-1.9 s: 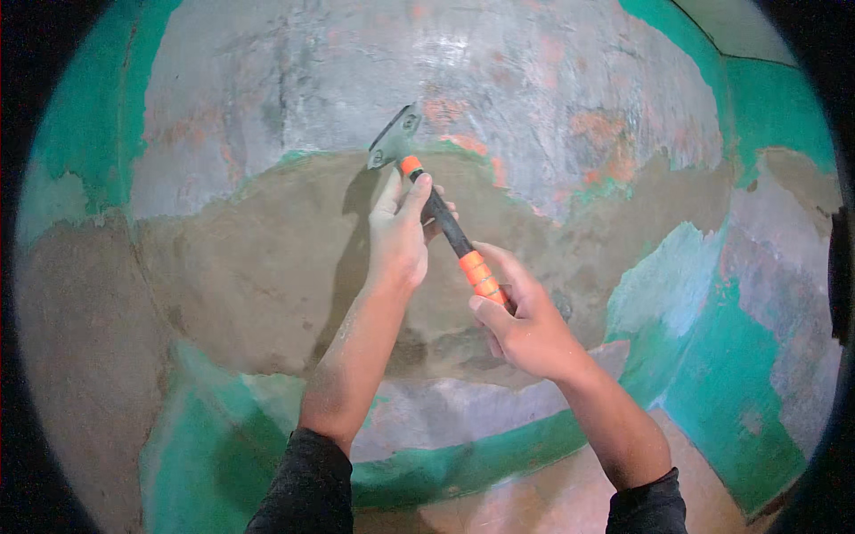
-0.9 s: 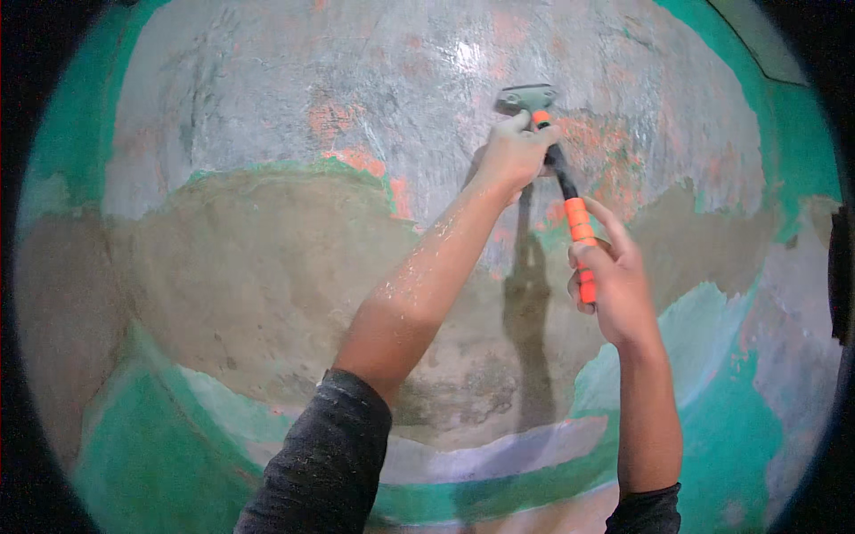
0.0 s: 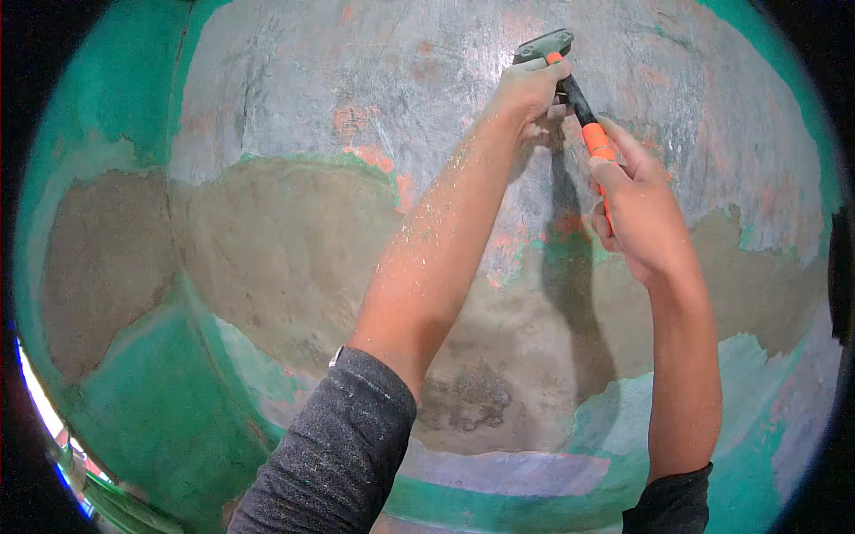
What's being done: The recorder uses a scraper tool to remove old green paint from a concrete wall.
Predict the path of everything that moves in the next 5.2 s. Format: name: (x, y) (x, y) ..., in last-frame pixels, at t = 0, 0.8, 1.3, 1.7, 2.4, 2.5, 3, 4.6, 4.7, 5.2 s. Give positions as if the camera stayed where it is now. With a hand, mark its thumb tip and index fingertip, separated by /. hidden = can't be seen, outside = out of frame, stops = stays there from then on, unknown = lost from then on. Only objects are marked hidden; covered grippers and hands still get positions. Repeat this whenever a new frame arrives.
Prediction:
paint scraper with orange and black handle: (586, 119) (587, 119) (588, 112) (586, 149) (540, 299) (539, 312) (577, 366) (681, 262) (681, 264) (680, 272)
left hand: (568, 68)/(566, 80) (571, 70)/(574, 77) (573, 66)/(575, 73) (578, 95)/(579, 98) (550, 261)/(540, 234) (548, 279)/(539, 250) (591, 332)/(578, 302) (687, 223)/(664, 201) (690, 229)/(660, 203) (686, 237)/(661, 211)
right hand: (597, 167)/(596, 131) (587, 168)/(592, 124) (590, 163)/(591, 125) (585, 204)/(591, 165) (524, 373)/(552, 334) (522, 387)/(549, 350) (555, 429)/(579, 395) (683, 328)/(683, 297) (681, 330)/(682, 300) (682, 340)/(685, 309)

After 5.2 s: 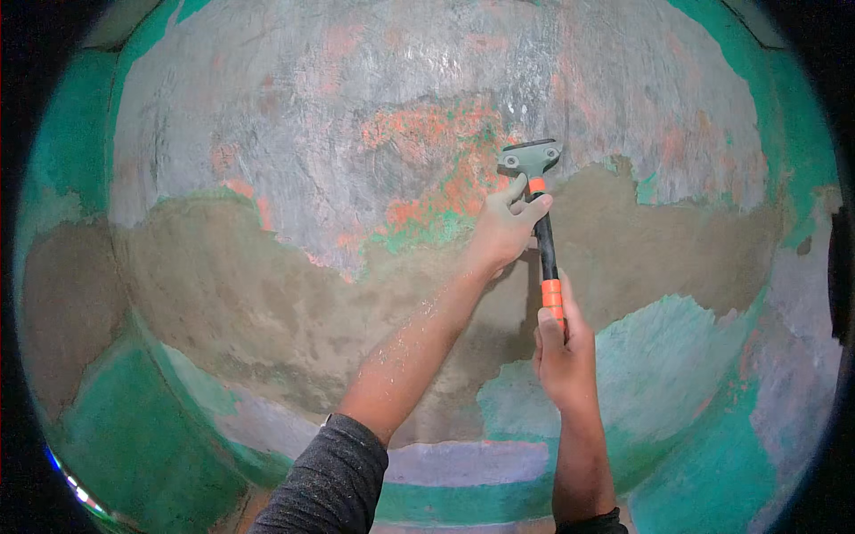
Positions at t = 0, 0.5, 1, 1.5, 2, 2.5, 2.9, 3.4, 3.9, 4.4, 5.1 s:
paint scraper with orange and black handle: (545, 240) (539, 221) (546, 226) (552, 218) (549, 222) (544, 189) (548, 192) (580, 344) (626, 462) (679, 439) (713, 404)
left hand: (548, 201)/(524, 180) (544, 188)/(516, 165) (548, 182)/(523, 162) (553, 174)/(533, 159) (551, 176)/(528, 159) (540, 146)/(519, 132) (538, 146)/(529, 132) (581, 313)/(568, 287) (625, 433)/(628, 436) (678, 416)/(679, 420) (714, 384)/(714, 389)
right hand: (549, 314)/(560, 280) (544, 295)/(551, 267) (546, 295)/(560, 259) (551, 290)/(565, 253) (547, 291)/(562, 255) (545, 262)/(558, 226) (548, 263)/(560, 228) (575, 424)/(587, 389) (627, 515)/(634, 490) (679, 481)/(682, 464) (717, 438)/(717, 429)

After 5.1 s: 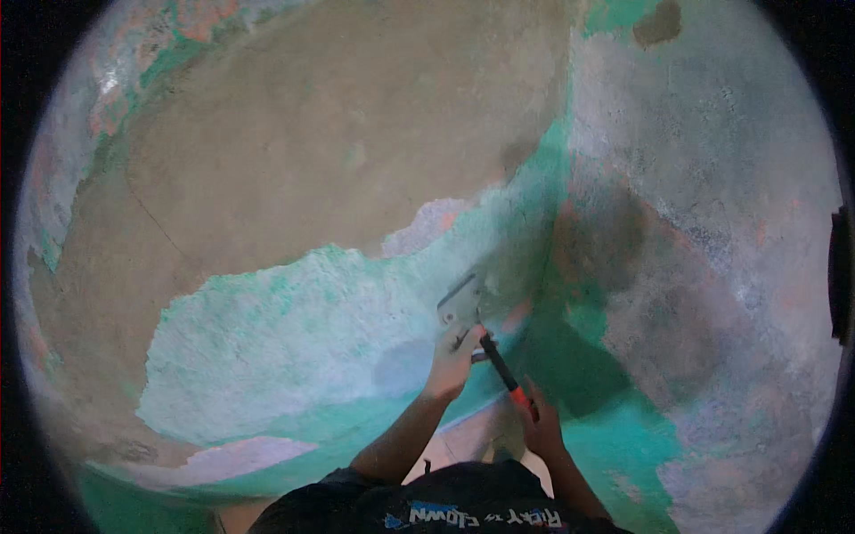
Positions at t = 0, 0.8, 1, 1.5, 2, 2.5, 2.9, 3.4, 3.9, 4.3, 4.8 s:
paint scraper with orange and black handle: (494, 355) (533, 286) stops
left hand: (477, 329)/(485, 332) (514, 252)/(522, 257) stops
right hand: (519, 408)/(526, 383) (551, 341)/(549, 323) (552, 338)/(552, 317) stops

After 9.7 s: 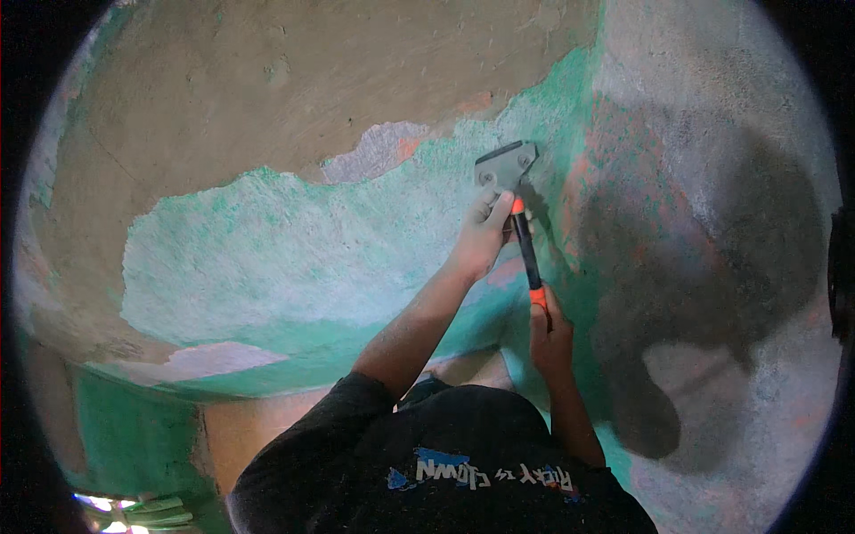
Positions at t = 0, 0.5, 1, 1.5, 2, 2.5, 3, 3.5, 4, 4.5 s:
paint scraper with orange and black handle: (526, 246) (530, 238) (489, 266) (462, 284) (424, 304) (396, 306) (392, 297) (384, 293) (389, 299) (384, 291)
left hand: (507, 191)/(516, 198) (508, 187)/(516, 195) (460, 225)/(473, 230) (430, 244)/(442, 244) (397, 263)/(408, 258) (364, 265)/(382, 256) (351, 259)/(369, 265) (342, 256)/(361, 262) (349, 263)/(367, 270) (344, 254)/(361, 257)
right hand: (537, 306)/(542, 284) (539, 301)/(543, 280) (508, 322)/(512, 297) (489, 337)/(485, 317) (458, 357)/(442, 351) (425, 364)/(422, 345) (424, 353)/(432, 326) (416, 348)/(424, 321) (417, 352)/(426, 325) (411, 343)/(420, 318)

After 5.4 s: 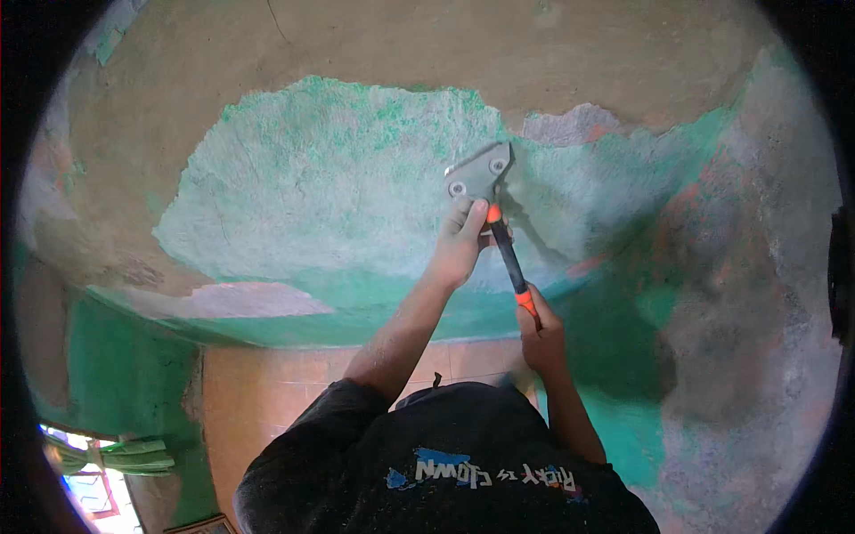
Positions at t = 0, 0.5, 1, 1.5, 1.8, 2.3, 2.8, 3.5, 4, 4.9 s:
paint scraper with orange and black handle: (508, 251) (504, 260) (499, 248) (497, 243) (495, 242) (492, 252) (493, 242) (488, 231) (493, 239) (492, 237)
left hand: (478, 207)/(492, 215) (477, 212)/(490, 217) (468, 200)/(480, 202) (468, 193)/(479, 198) (466, 191)/(479, 197) (466, 198)/(477, 204) (464, 192)/(476, 198) (459, 177)/(472, 181) (464, 180)/(476, 185) (464, 180)/(476, 186)
right hand: (520, 311)/(526, 287) (517, 314)/(520, 292) (517, 307)/(522, 282) (512, 307)/(514, 283) (509, 309)/(511, 283) (505, 310)/(506, 289) (505, 308)/(508, 283) stops

